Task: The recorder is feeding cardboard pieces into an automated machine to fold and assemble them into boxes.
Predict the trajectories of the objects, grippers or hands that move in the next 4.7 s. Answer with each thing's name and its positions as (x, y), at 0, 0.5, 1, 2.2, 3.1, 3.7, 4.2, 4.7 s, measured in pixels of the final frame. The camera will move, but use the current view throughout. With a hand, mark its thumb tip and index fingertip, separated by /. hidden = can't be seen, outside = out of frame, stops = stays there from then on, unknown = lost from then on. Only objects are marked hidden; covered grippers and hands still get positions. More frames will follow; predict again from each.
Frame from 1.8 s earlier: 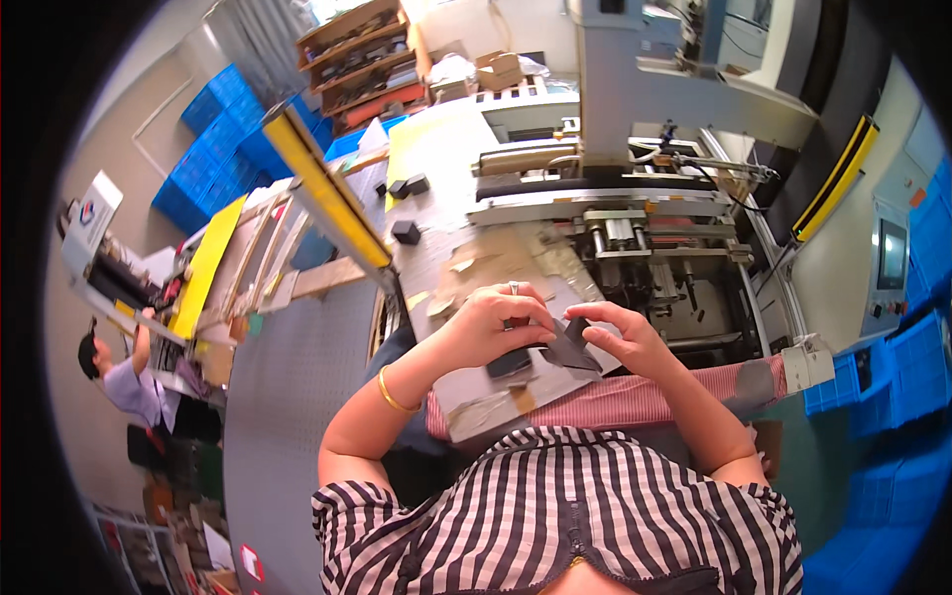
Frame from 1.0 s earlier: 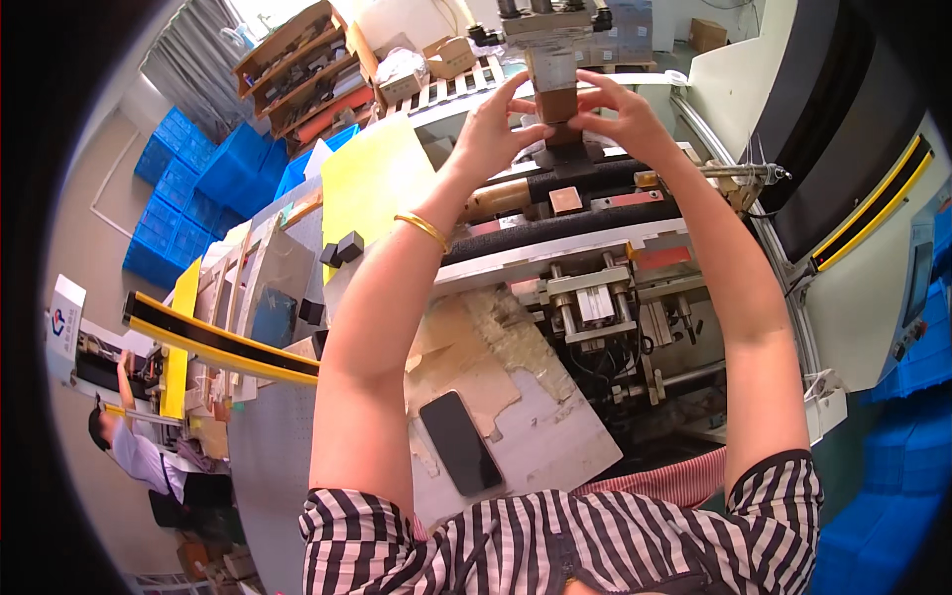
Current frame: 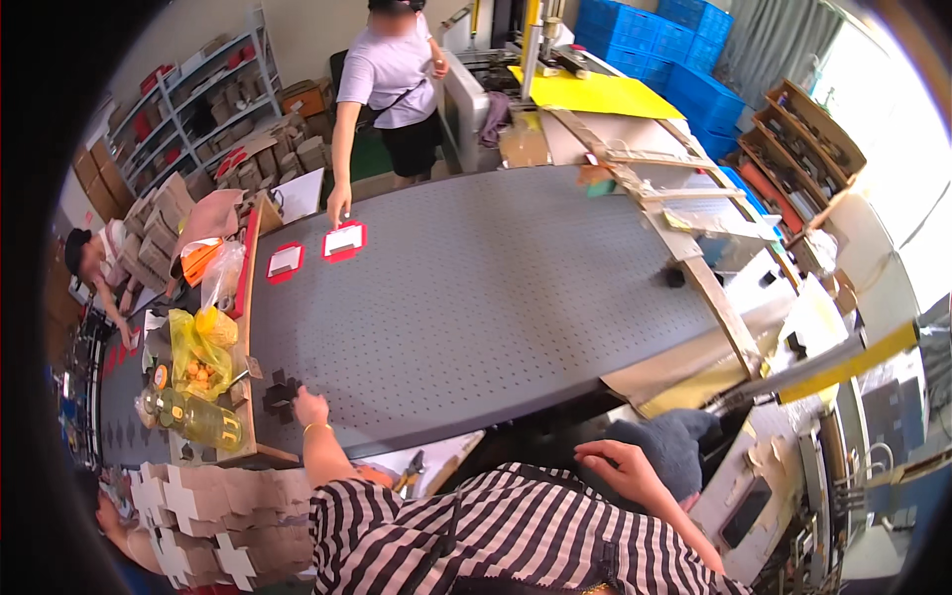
black cardboard box blank: (283, 396) (299, 387) (727, 512) (869, 494) hidden hidden hidden hidden
black cardboard box blank: hidden hidden hidden hidden (272, 394) (307, 381) (740, 502) (808, 558)
left hand: (317, 397)/(301, 386) (306, 392)/(306, 390) (705, 496)/(713, 489) (865, 492)/(887, 465) (338, 376)/(333, 373) (304, 387)/(304, 387) (721, 487)/(729, 479) (792, 547)/(796, 546)
right hand: (589, 460)/(581, 449) (549, 463)/(543, 448) (729, 526)/(746, 507) (880, 504)/(890, 495) (618, 468)/(608, 458) (547, 447)/(543, 435) (736, 513)/(750, 496) (785, 561)/(798, 543)

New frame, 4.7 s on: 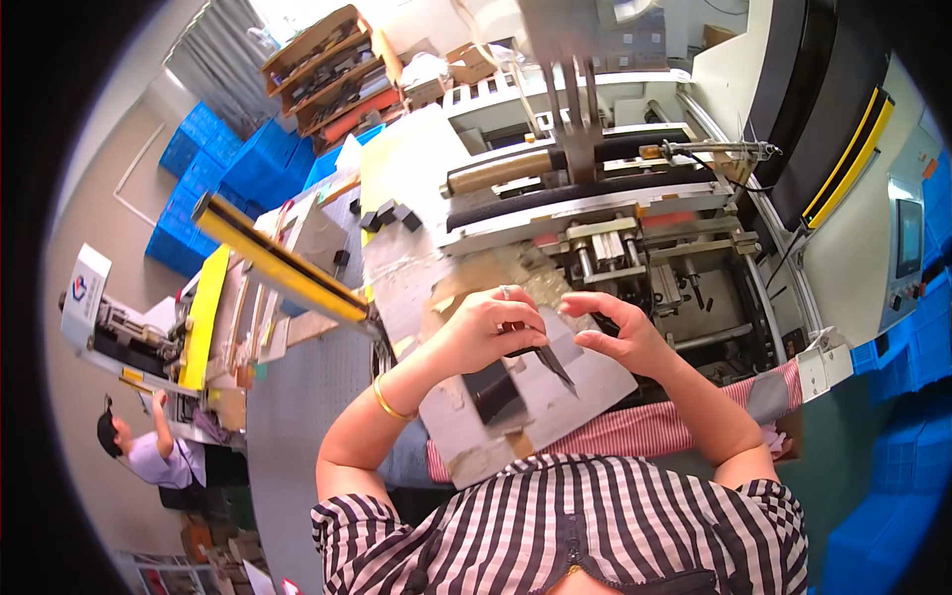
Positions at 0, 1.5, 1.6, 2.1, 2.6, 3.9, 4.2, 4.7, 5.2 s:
black cardboard box blank: hidden outside outside outside outside outside (312, 523) (452, 506) (585, 291)
left hand: (538, 342)/(541, 332) (373, 376)/(378, 373) (345, 433)/(353, 435) outside outside outside (330, 516)/(333, 514) (482, 455)/(476, 439) (563, 297)/(564, 270)
right hand: (576, 340)/(568, 298) (517, 417)/(504, 412) (491, 437)/(482, 434) (356, 517)/(354, 512) (366, 536)/(361, 530) (379, 536)/(377, 525) (396, 524)/(391, 511) (530, 430)/(515, 405) (603, 280)/(595, 235)

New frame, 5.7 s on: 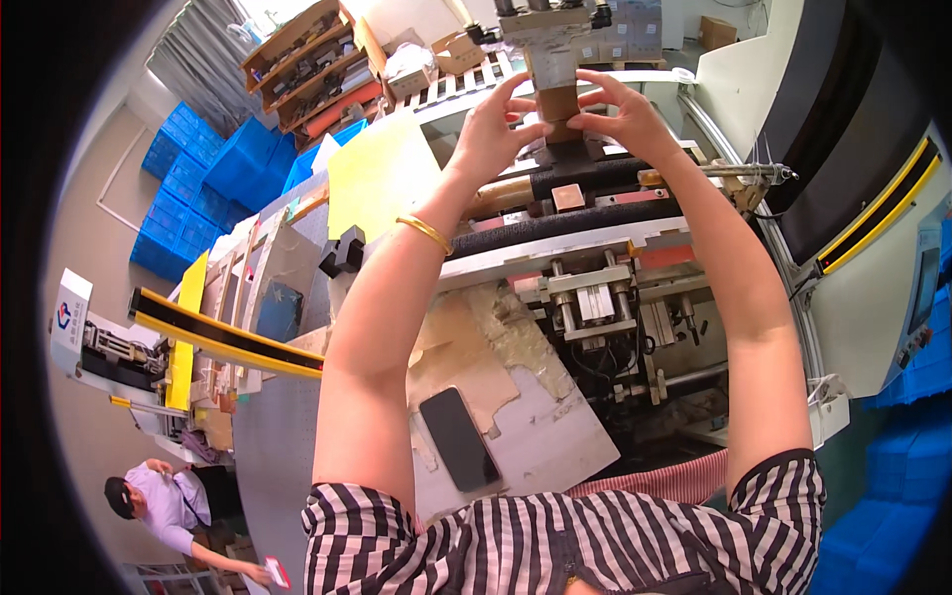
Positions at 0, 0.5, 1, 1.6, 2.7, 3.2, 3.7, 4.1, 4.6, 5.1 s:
black cardboard box blank: hidden outside outside outside (555, 360) (569, 128) hidden hidden hidden hidden
black cardboard box blank: hidden hidden hidden outside outside outside outside outside outside (327, 553)
left hand: (553, 132)/(523, 77) (353, 415)/(358, 407) outside outside (536, 361)/(537, 328) (554, 138)/(523, 79) (348, 421)/(353, 415) outside outside (339, 529)/(336, 527)
right hand: (578, 111)/(581, 76) (498, 493)/(490, 492) (351, 559)/(354, 556) (362, 578)/(358, 571) (571, 354)/(565, 298) (587, 111)/(587, 83) (486, 508)/(476, 504) (367, 555)/(367, 551) (352, 581)/(351, 574) (379, 517)/(367, 509)

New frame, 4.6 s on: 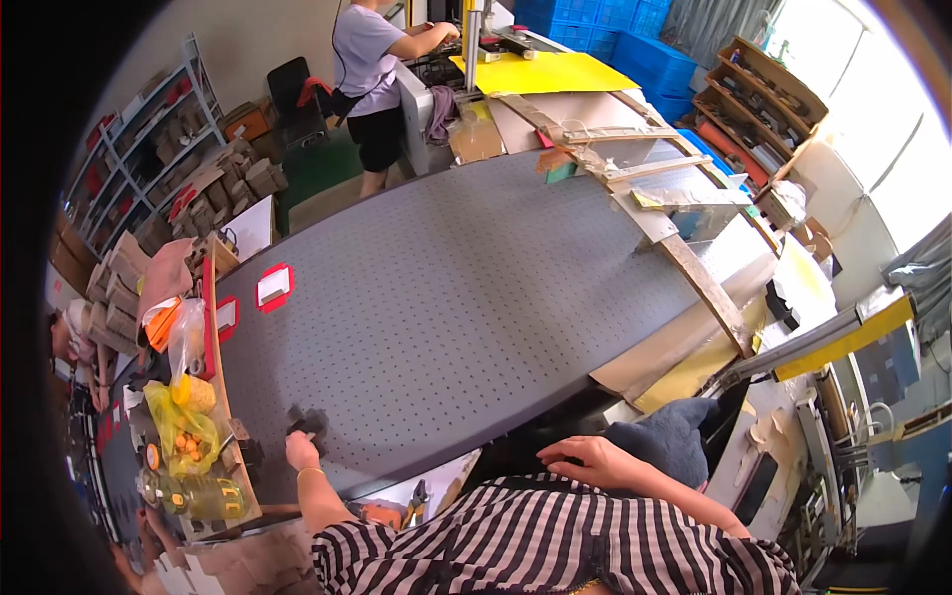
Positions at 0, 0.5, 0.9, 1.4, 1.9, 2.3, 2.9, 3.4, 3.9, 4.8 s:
black cardboard box blank: (306, 428) (703, 472) (789, 547) (838, 482) (876, 450) hidden hidden hidden hidden hidden
black cardboard box blank: hidden (319, 556) (319, 556) (319, 556) (319, 556) (319, 556) (296, 433) (364, 408) (780, 519) (868, 445)
left hand: (307, 435)/(303, 433) (671, 446)/(666, 439) (781, 537)/(786, 530) (841, 472)/(854, 461) (857, 454)/(878, 429) (686, 372)/(686, 368) (305, 446)/(285, 433) (358, 399)/(360, 398) (757, 505)/(761, 494) (868, 438)/(880, 419)
right hand: (554, 468)/(543, 454) (722, 483)/(723, 470) (774, 544)/(782, 527) (841, 485)/(852, 470) (882, 476)/(882, 467) (730, 530)/(723, 523) (577, 461)/(567, 447) (592, 478)/(584, 462) (762, 514)/(774, 495) (873, 452)/(879, 442)

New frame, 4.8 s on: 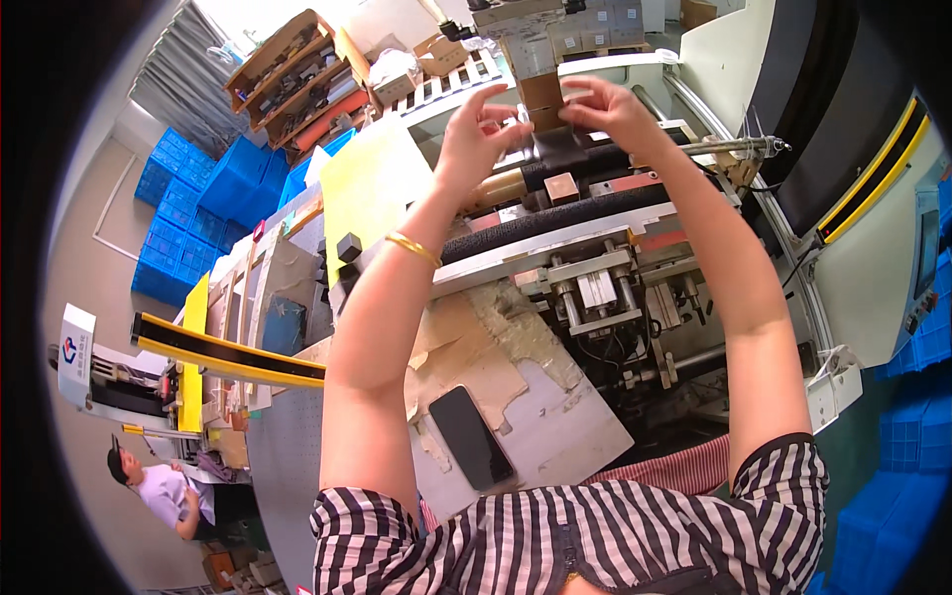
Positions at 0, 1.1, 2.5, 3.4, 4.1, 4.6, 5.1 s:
black cardboard box blank: outside outside (509, 503) (553, 120) hidden hidden hidden
black cardboard box blank: hidden hidden hidden hidden outside outside (317, 568)
left hand: (527, 132)/(507, 92) outside (496, 502)/(493, 490) (545, 141)/(508, 82) (378, 590)/(384, 591) outside (333, 552)/(336, 551)
right hand: (564, 117)/(561, 89) (393, 565)/(389, 560) (540, 479)/(522, 450) (573, 108)/(573, 75) (409, 537)/(411, 537) (361, 583)/(364, 580) (423, 510)/(407, 489)

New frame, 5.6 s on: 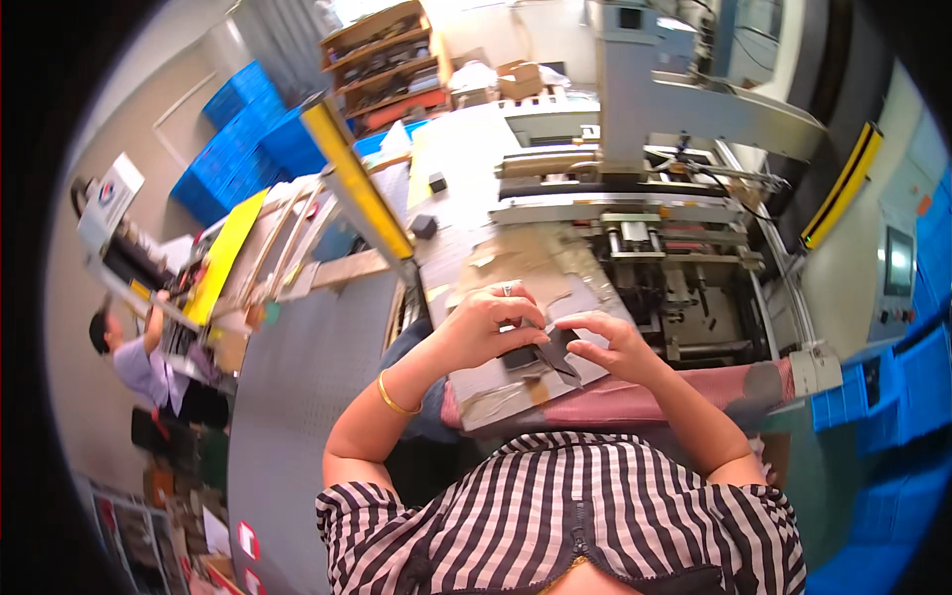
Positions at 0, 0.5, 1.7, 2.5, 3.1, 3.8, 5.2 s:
black cardboard box blank: (546, 348) (627, 194) hidden hidden hidden hidden hidden
black cardboard box blank: hidden hidden outside (309, 560) (491, 372) (621, 156) hidden
left hand: (542, 342)/(540, 327) (604, 206)/(605, 182) (326, 538)/(318, 535) (327, 561)/(329, 560) (507, 368)/(505, 351) (610, 153)/(604, 127) outside
right hand: (572, 350)/(561, 323) (635, 199)/(632, 173) (415, 428)/(410, 432) (366, 480)/(361, 475) (545, 364)/(531, 339) (641, 150)/(640, 139) (408, 366)/(414, 362)

